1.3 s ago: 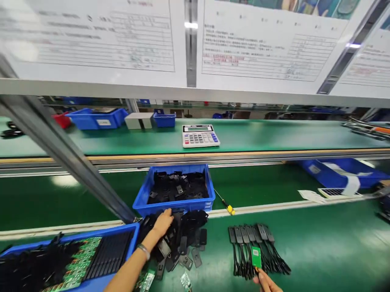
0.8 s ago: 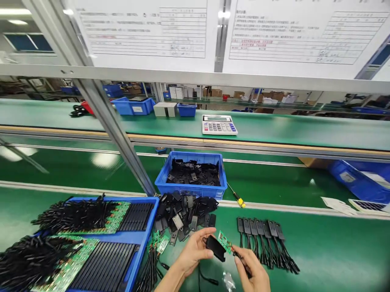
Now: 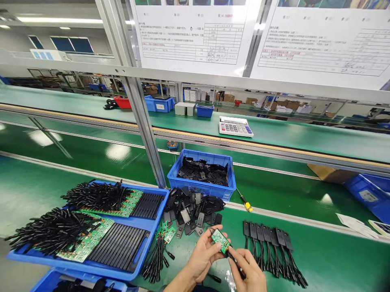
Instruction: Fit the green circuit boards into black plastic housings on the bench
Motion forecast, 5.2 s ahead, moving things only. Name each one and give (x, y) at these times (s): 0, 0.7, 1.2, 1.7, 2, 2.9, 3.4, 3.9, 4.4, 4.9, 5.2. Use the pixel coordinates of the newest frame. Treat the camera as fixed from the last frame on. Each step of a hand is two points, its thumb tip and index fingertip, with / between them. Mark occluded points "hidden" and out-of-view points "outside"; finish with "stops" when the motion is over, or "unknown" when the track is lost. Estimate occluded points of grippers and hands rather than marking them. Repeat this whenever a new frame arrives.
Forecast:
left hand: (223, 244)/(221, 228) (218, 235)/(217, 224) (218, 241)/(217, 226) (217, 236)/(217, 226) (218, 236)/(217, 227) (217, 233)/(217, 229) (218, 233)/(217, 232) (219, 235)/(218, 232) (224, 237)/(223, 234) (225, 238)/(222, 237) (221, 236)/(221, 225)
right hand: (230, 260)/(227, 249) (221, 253)/(226, 265) (223, 249)/(228, 262) (221, 249)/(227, 262) (222, 249)/(227, 262) (220, 253)/(223, 265) (221, 254)/(223, 266) (220, 250)/(224, 264) (223, 248)/(223, 241) (220, 248)/(219, 234) (221, 255)/(218, 237)

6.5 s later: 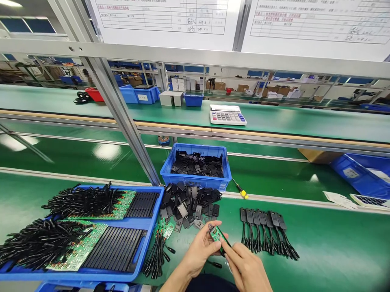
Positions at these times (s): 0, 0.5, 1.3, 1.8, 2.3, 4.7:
left hand: (223, 242)/(220, 224) (219, 231)/(219, 228) (220, 231)/(218, 226) (218, 232)/(218, 226) (223, 237)/(225, 233) unknown
right hand: (228, 256)/(219, 240) (223, 251)/(224, 247) (221, 248)/(226, 264) (222, 247)/(222, 261) (228, 239)/(223, 236) (221, 212)/(220, 211)

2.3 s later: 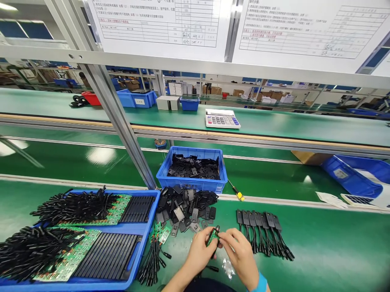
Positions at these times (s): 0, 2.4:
right hand: (223, 240)/(219, 238) (218, 214)/(217, 214)

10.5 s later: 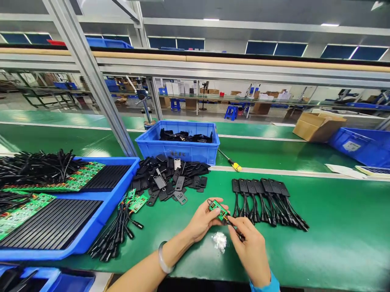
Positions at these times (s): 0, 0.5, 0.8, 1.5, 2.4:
green circuit board with black cables: (219, 210) (214, 211) (213, 211) (211, 216) (218, 223)
black plastic housing shell: (218, 212) (214, 212) (213, 212) (212, 216) (217, 225)
left hand: (222, 211)/(223, 202) (218, 206)/(217, 204) (215, 204)/(213, 202) (215, 208)/(213, 205) (220, 226)/(219, 231)
right hand: (232, 226)/(227, 218) (226, 224)/(221, 218) (220, 223)/(221, 229) (217, 221)/(223, 234) (223, 221)/(221, 223)

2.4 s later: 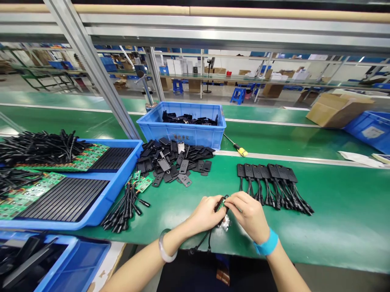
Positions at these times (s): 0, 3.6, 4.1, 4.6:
green circuit board with black cables: (222, 204) (204, 182) (201, 179) (207, 180)
black plastic housing shell: (221, 206) (204, 183) (201, 179) (207, 181)
flat black plastic housing cover: hidden hidden (206, 166) (222, 166)
left hand: (223, 208)/(223, 212) (211, 190)/(208, 183) (209, 182)/(206, 177) (214, 187)/(212, 181)

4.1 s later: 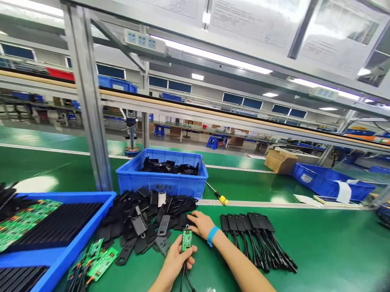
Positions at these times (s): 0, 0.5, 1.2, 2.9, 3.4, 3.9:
black plastic housing shell: (186, 241) (193, 242) (197, 248) hidden hidden hidden
flat black plastic housing cover: (191, 221) (209, 220) (198, 245) hidden hidden hidden
left hand: (197, 245)/(191, 236) (203, 251)/(199, 242) (206, 265)/(203, 248) (74, 289)/(76, 278) outside/(70, 281) (110, 269)/(113, 264)
right hand: (190, 228)/(187, 217) (215, 220)/(211, 221) (204, 236)/(205, 236) unknown

